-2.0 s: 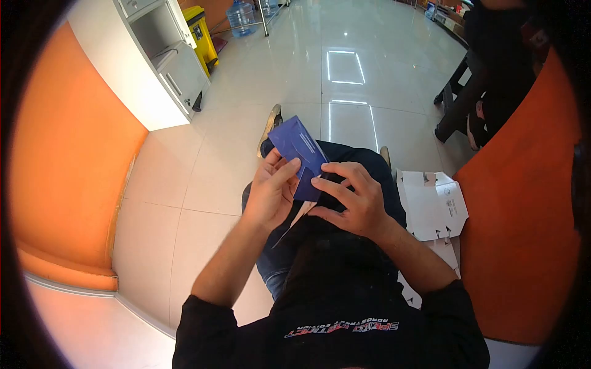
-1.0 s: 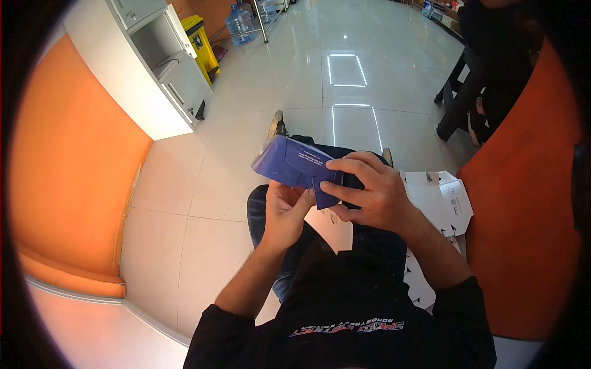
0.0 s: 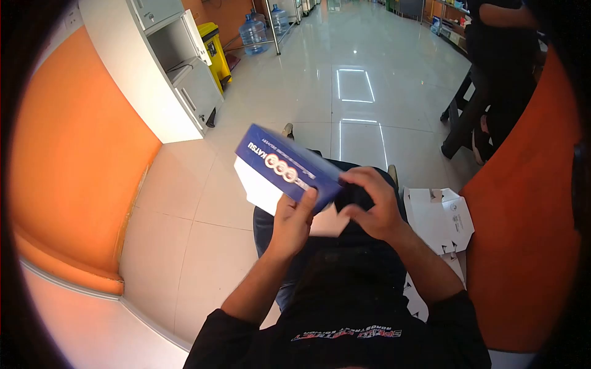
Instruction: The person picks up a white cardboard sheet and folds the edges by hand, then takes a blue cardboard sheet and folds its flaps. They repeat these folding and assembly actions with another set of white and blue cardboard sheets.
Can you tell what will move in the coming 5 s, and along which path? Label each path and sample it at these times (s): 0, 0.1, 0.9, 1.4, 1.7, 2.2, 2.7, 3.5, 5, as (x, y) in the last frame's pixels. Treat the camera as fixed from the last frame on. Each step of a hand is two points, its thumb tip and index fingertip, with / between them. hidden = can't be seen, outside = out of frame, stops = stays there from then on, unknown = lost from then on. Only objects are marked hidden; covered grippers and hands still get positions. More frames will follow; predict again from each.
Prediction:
blue and white cardboard takeaway box: (290, 173) (288, 165) (306, 199) (298, 211) (279, 192) (316, 159) (310, 164) (306, 166) (315, 162)
blue and white die-cut cardboard box sheet: (438, 220) (438, 220) (438, 220) (438, 220) (438, 220) (438, 220) (438, 220) (438, 220) (448, 173)
left hand: (310, 185)/(317, 173) (329, 198)/(330, 185) (283, 246)/(292, 243) (256, 226)/(251, 212) (258, 209)/(255, 200) (299, 172)/(293, 166) (295, 180)/(291, 168) (287, 169)/(287, 170) (299, 174)/(289, 172)
right hand: (340, 204)/(342, 171) (341, 191)/(344, 166) (371, 162)/(365, 159) (349, 180)/(343, 178) (348, 171)/(358, 153) (341, 165)/(349, 154) (334, 172)/(335, 167) (326, 171)/(330, 166) (453, 174)/(459, 176)

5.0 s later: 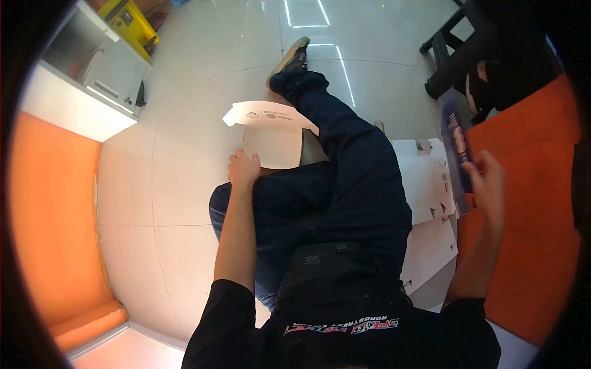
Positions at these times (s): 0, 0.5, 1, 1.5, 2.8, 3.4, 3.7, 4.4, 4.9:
blue and white cardboard takeaway box: (273, 137) (273, 137) (271, 132) (255, 179) (235, 202) (212, 201) (173, 210) (167, 218) (197, 246)
blue and white die-cut cardboard box sheet: (458, 152) (386, 28) (382, 84) (428, 175) stops
left hand: (255, 151)/(241, 149) (246, 138)/(247, 129) (247, 149)/(238, 149) (203, 177)/(204, 163) (255, 232)/(249, 214) (182, 245)/(175, 207) (203, 223)/(139, 186) (217, 229)/(141, 199) (220, 258)/(194, 188)
right hand: (468, 162)/(476, 167) (405, 106)/(414, 94) (416, 141)/(419, 139) (299, 152)/(301, 91) (229, 176)/(223, 171) (243, 155)/(237, 152) (209, 181)/(193, 138) (194, 237)/(188, 220) (217, 253)/(201, 241)

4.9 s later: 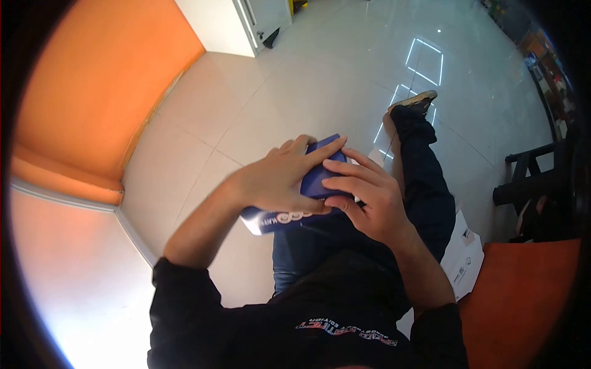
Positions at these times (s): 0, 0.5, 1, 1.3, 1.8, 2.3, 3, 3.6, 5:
blue and white cardboard takeaway box: (312, 183) (310, 188) (316, 185) (317, 184) (357, 159) (358, 134) (369, 138) (368, 145) (369, 146)
left hand: (321, 206)/(337, 138) (296, 204)/(305, 149) (299, 201)/(293, 165) (300, 197)/(294, 165) (301, 105)/(315, 117) (354, 144)/(344, 125) (336, 128)/(314, 124) (347, 142)/(345, 129) (325, 135)/(325, 133)
right hand: (330, 200)/(329, 180) (327, 200)/(330, 144) (341, 195)/(337, 160) (341, 195)/(340, 160) (398, 126)/(380, 140) (380, 159)/(378, 161) (381, 159)/(388, 149) (387, 147)/(398, 139) (459, 269)/(478, 279)

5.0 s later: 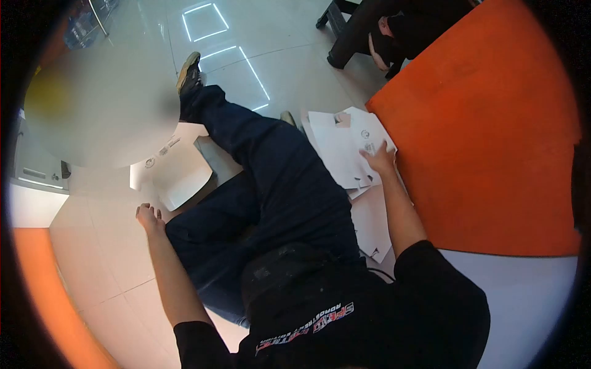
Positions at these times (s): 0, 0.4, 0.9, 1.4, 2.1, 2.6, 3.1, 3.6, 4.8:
blue and white die-cut cardboard box sheet: (348, 149) (347, 147) (365, 121) (317, 86) (309, 126) (289, 163) (277, 150) (278, 153) (270, 150)
left hand: (146, 200)/(146, 197) (160, 194)/(155, 193) (133, 209)/(121, 216) (260, 220)/(236, 176) (268, 158)/(270, 151) (294, 168)/(301, 174) (318, 181)/(317, 180) (309, 189)/(307, 185) (303, 164)/(305, 165)
right hand: (359, 151)/(386, 136) (386, 162)/(388, 158) (392, 103)/(395, 95) (390, 56)/(367, 50) (378, 121)/(380, 86) (345, 146)/(346, 124) (330, 159)/(314, 151) (328, 164)/(319, 158) (330, 182)/(322, 167)

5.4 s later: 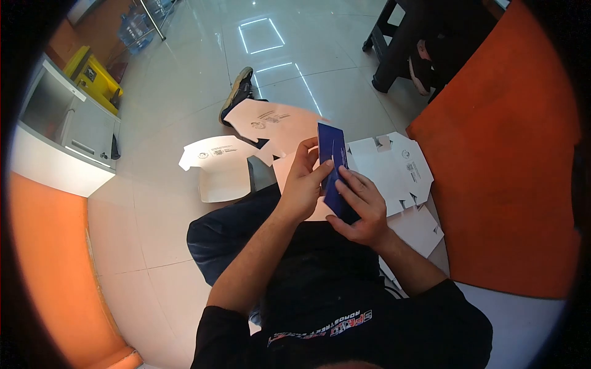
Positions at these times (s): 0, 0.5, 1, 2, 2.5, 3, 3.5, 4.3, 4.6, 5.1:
blue and white die-cut cardboard box sheet: (300, 155) (311, 164) (309, 162) (307, 158) (316, 158) (324, 163) (340, 173) (345, 179) (347, 186) (353, 183)
left hand: (330, 154)/(326, 139) (319, 154)/(322, 148) (318, 155)/(314, 151) (340, 193)/(331, 164) (296, 195)/(301, 192) (323, 192)/(311, 192) (327, 196)/(327, 185) (334, 206)/(334, 183) (353, 196)/(346, 177) (365, 207)/(357, 208)
right hand: (332, 211)/(337, 182) (341, 196)/(336, 181) (341, 192)/(338, 177) (363, 159)/(358, 150) (395, 139)/(387, 123) (385, 195)/(394, 190) (372, 200)/(375, 195) (391, 168)/(393, 159) (381, 199)/(377, 184) (378, 188)/(375, 180)

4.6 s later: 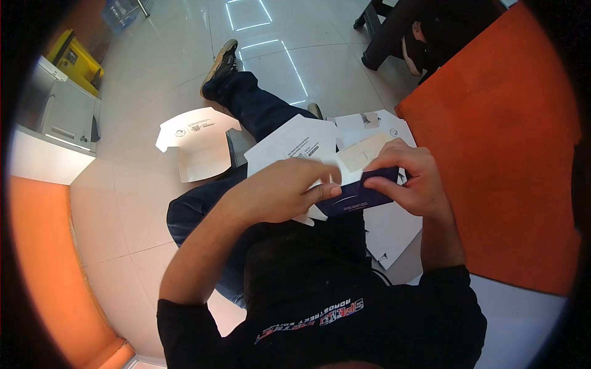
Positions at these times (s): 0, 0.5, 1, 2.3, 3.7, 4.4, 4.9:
blue and white die-cut cardboard box sheet: (332, 166) (338, 163) (339, 146) (305, 116) (294, 102) (296, 120) (285, 123)
left hand: (339, 177)/(332, 156) (352, 189)/(342, 189) (335, 146)/(333, 153) (317, 113)/(312, 92) (303, 120)/(302, 95) (320, 129)/(315, 100) (313, 111)/(303, 93)
right hand: (369, 182)/(366, 165) (366, 170)/(363, 161) (371, 170)/(380, 136) (351, 153)/(347, 132) (342, 137)/(335, 123) (347, 135)/(344, 108) (340, 139)/(332, 118)

